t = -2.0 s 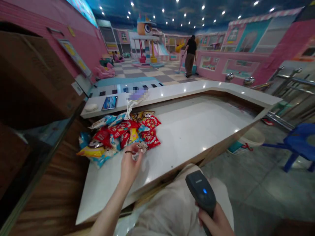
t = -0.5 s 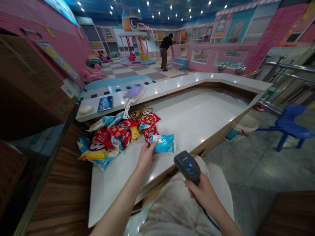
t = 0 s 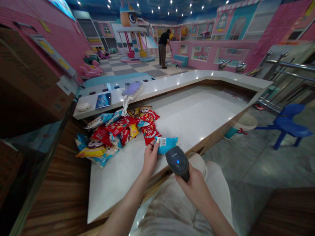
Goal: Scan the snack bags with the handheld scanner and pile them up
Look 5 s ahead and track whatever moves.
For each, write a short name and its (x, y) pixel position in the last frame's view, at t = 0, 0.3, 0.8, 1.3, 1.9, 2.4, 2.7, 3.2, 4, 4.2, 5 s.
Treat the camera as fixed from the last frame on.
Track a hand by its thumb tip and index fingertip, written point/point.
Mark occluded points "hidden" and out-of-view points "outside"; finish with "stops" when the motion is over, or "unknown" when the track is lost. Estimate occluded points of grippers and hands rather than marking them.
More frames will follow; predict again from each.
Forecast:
black handheld barcode scanner: (178, 163) (177, 165) (196, 166) (194, 169) (195, 168) (185, 165) (182, 165) (187, 166) (200, 164) (198, 163) (197, 166)
blue and white snack bag: (166, 144) (167, 144) (176, 122) (198, 113) stops
red snack bag: (150, 134) (150, 134) (150, 134) (150, 134) (158, 131) (159, 134) (161, 135) (161, 134) (189, 114) stops
red snack bag: (150, 117) (150, 117) (150, 117) (150, 117) (150, 117) (150, 117) (150, 117) (150, 117) (150, 117) (150, 117) (171, 129)
left hand: (159, 141)/(161, 142) (159, 141)/(161, 142) (173, 124)/(172, 121) (172, 137)/(170, 124) (157, 135)/(158, 130) (155, 135)/(155, 133) (158, 137)/(157, 134) (158, 136)/(157, 134) (195, 124)/(193, 113) (194, 120)/(191, 109) (172, 135)/(170, 124)
right hand: (179, 175)/(176, 167) (179, 178)/(175, 170) (194, 178)/(193, 177) (193, 181)/(191, 180) (193, 181)/(191, 180) (185, 179)/(182, 178) (183, 179)/(180, 176) (188, 180)/(184, 178) (198, 175)/(197, 177) (196, 173)/(195, 175) (197, 178)/(194, 178)

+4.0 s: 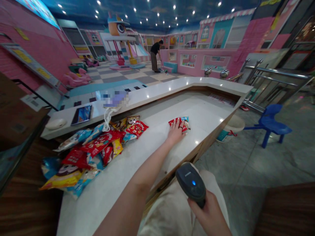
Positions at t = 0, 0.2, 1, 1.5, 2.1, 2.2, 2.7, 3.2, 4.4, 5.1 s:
black handheld barcode scanner: (191, 183) (189, 181) (188, 186) (189, 187) (179, 183) (178, 183) (179, 184) (191, 184) (184, 182) (185, 185)
red snack bag: (138, 128) (138, 128) (160, 142) (161, 147) (158, 149) (159, 150) (159, 150) (167, 126) (167, 129) (167, 129)
yellow snack bag: (132, 121) (132, 121) (132, 121) (132, 121) (132, 121) (132, 121) (132, 121) (132, 121) (152, 130) (158, 148)
left hand: (186, 133)/(183, 122) (184, 129)/(180, 118) (162, 148)/(159, 136) (166, 153)/(163, 141) (151, 144)/(156, 144) (151, 145)/(157, 145) (152, 143)/(158, 143) (171, 128)/(169, 120) (154, 138)/(151, 128) (158, 155)/(157, 144)
right hand: (189, 198)/(188, 199) (188, 195)/(186, 196) (189, 202)/(186, 202) (189, 204)/(186, 205) (180, 200)/(177, 200) (179, 201)/(176, 201) (180, 202)/(176, 202) (189, 200)/(189, 204) (183, 198)/(184, 204) (183, 201)/(182, 203)

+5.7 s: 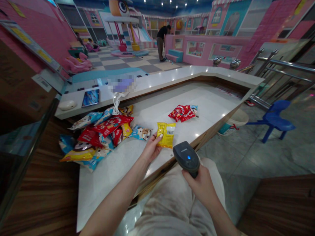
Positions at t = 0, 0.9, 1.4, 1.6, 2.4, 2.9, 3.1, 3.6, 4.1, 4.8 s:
black handheld barcode scanner: (187, 158) (189, 157) (199, 162) (198, 162) (192, 165) (190, 164) (188, 164) (180, 161) (179, 160) (188, 162)
yellow snack bag: (166, 135) (168, 134) (185, 123) (187, 120) stops
blue and white snack bag: (141, 133) (141, 133) (141, 133) (141, 133) (144, 133) (161, 136) (162, 137) (161, 140) (161, 139) (165, 122)
left hand: (163, 136)/(163, 132) (163, 136)/(164, 132) (178, 128)/(183, 120) (187, 128)/(187, 118) (148, 140)/(147, 128) (152, 130)/(156, 134) (153, 131)/(157, 132) (160, 135)/(159, 133) (159, 134)/(159, 133) (166, 122)/(166, 117)
right hand: (185, 169)/(184, 169) (187, 168)/(186, 169) (196, 173)/(194, 172) (196, 172)/(194, 172) (190, 177)/(190, 180) (188, 176)/(186, 176) (186, 176)/(184, 175) (179, 174)/(176, 169) (178, 173)/(175, 169) (186, 174)/(185, 173)

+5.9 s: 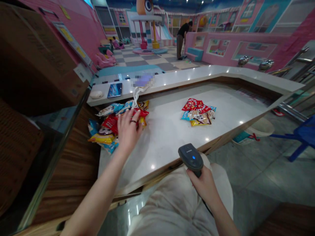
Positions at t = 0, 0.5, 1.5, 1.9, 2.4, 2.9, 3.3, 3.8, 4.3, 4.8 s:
black handheld barcode scanner: (191, 159) (190, 160) (191, 159) (182, 156) (181, 155) (189, 158) (198, 160) (193, 161) stops
red snack bag: (139, 114) (132, 122) (169, 130) (169, 129) (170, 129) (171, 123) (189, 116) stops
blue and white snack bag: (110, 109) (114, 111) (130, 119) (130, 119) (130, 119) (130, 119) (130, 119) (130, 119) (138, 118) (165, 133)
left hand: (143, 124)/(141, 111) (131, 127)/(133, 118) (162, 134)/(164, 131) (164, 135)/(166, 133) (165, 136)/(167, 131) (169, 130)/(171, 125) (193, 129)/(190, 118) (159, 127)/(159, 115) (143, 129)/(138, 116) (161, 134)/(165, 132)
right hand: (188, 168)/(187, 168) (186, 171)/(186, 172) (188, 170)/(186, 169) (179, 166)/(178, 164) (178, 166)/(178, 165) (186, 170)/(185, 168) (193, 171)/(192, 170) (190, 172)/(188, 172) stops

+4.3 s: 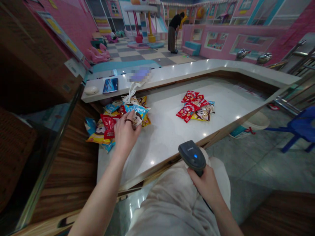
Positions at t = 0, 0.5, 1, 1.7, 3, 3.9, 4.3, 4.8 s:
black handheld barcode scanner: (192, 157) (191, 156) (181, 154) (181, 154) (192, 158) (191, 158) (187, 155) (181, 153)
blue and white snack bag: (136, 114) (164, 128) (168, 129) (168, 130) (181, 111) stops
blue and white snack bag: (132, 129) (132, 129) (132, 129) (132, 129) (132, 129) (149, 128) (168, 131) (168, 131)
left hand: (141, 125)/(136, 111) (160, 129)/(164, 128) (168, 137)/(168, 133) (168, 138)/(169, 133) (167, 132)/(164, 117) (148, 132)/(147, 126) (163, 129)/(163, 126) (161, 128)/(164, 125)
right hand: (189, 167)/(187, 167) (188, 167)/(186, 166) (179, 165)/(178, 164) (179, 166)/(178, 164) (189, 168)/(188, 170) (188, 170)/(186, 170) (184, 168)/(183, 167) (179, 165)/(178, 163)

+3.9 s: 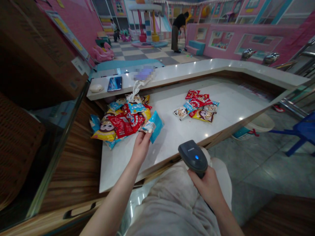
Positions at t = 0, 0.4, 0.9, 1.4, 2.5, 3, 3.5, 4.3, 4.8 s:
black handheld barcode scanner: (193, 157) (189, 154) (183, 152) (183, 153) (183, 154) (181, 154) (181, 154) (199, 156) (194, 156)
blue and white snack bag: (153, 126) (170, 130) (170, 130) (170, 131) (169, 132) (169, 132) (169, 132) (189, 113) (190, 113)
left hand: (151, 130)/(150, 124) (165, 128)/(166, 124) (164, 126)/(167, 124) (163, 125)/(168, 123) (166, 128)/(167, 126) (163, 127)/(167, 124) (162, 127)/(166, 123) (196, 127)/(197, 116) (175, 131)/(177, 119)
right hand: (190, 169)/(188, 169) (186, 166)/(185, 166) (181, 164)/(180, 161) (182, 165)/(180, 163) (182, 167)/(180, 164) (180, 166)/(179, 164) (180, 166)/(178, 161) (195, 167)/(195, 169) (190, 166)/(189, 168)

